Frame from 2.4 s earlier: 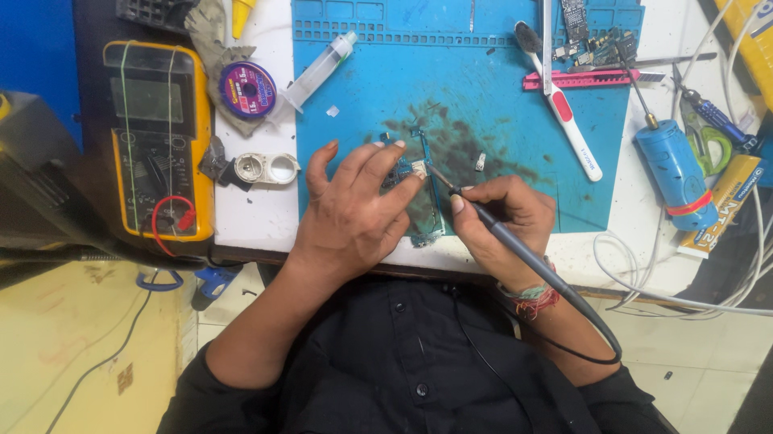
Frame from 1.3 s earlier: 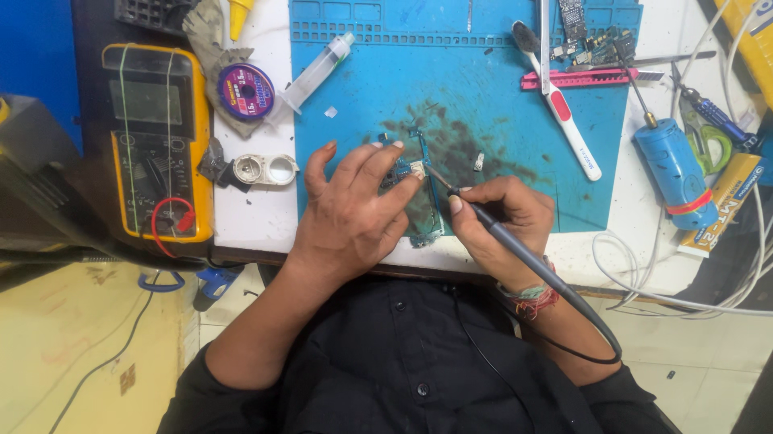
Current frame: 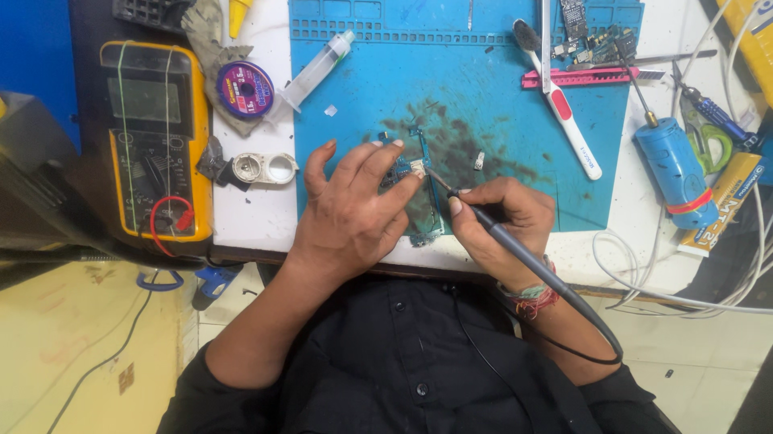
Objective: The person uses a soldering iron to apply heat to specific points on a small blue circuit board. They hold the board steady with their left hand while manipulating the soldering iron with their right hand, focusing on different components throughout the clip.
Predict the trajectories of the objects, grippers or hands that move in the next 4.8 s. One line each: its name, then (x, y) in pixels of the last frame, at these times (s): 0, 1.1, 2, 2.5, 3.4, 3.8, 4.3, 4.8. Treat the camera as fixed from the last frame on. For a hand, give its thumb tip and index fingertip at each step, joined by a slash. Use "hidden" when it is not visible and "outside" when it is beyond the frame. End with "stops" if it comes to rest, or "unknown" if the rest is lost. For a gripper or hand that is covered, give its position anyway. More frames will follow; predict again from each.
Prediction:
grey soldering iron: (507, 241) (509, 240) (509, 241) (508, 241) (511, 243) (509, 242) (522, 242) (536, 231)
small blue circuit board: (409, 168) (410, 168) (411, 167) (409, 168) (410, 169) (409, 168) (410, 166) (396, 152)
left hand: (403, 208)/(416, 175) (401, 208)/(416, 175) (403, 208)/(415, 174) (402, 206)/(415, 175) (402, 206)/(417, 175) (402, 207)/(417, 174) (400, 204)/(415, 166) (396, 187)/(379, 129)
right hand: (456, 200)/(467, 198) (458, 200)/(468, 199) (457, 201)/(469, 200) (458, 202)/(468, 202) (460, 201)/(470, 203) (460, 204)/(470, 204) (472, 199)/(484, 199) (494, 181)/(505, 182)

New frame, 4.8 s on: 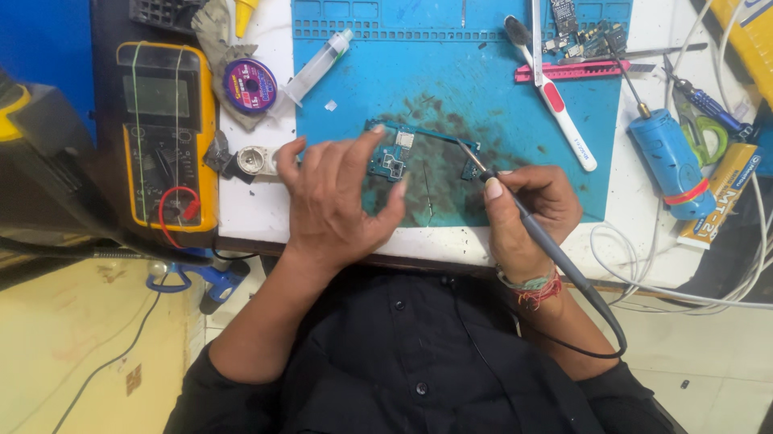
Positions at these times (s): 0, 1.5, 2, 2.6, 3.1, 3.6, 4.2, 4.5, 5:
grey soldering iron: (537, 231) (511, 234) (504, 241) (498, 245) stops
small blue circuit board: (397, 152) (421, 160) (428, 168) stops
left hand: (397, 186)/(381, 128) (414, 199)/(392, 155) (423, 211)/(403, 177) stops
right hand: (496, 181)/(507, 183) (454, 200)/(465, 192) (451, 200)/(466, 198) (447, 203)/(457, 201) stops

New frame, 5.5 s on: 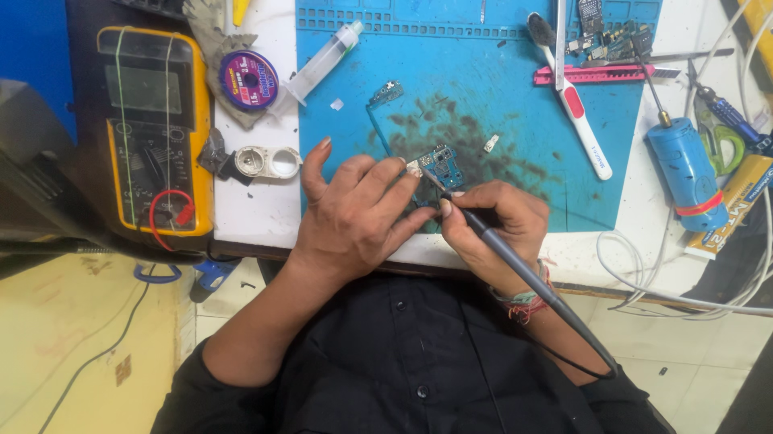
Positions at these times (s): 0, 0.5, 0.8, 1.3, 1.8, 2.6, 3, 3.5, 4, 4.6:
right hand: (447, 202)/(459, 198) (460, 201)/(477, 196) (450, 207)/(465, 203) stops

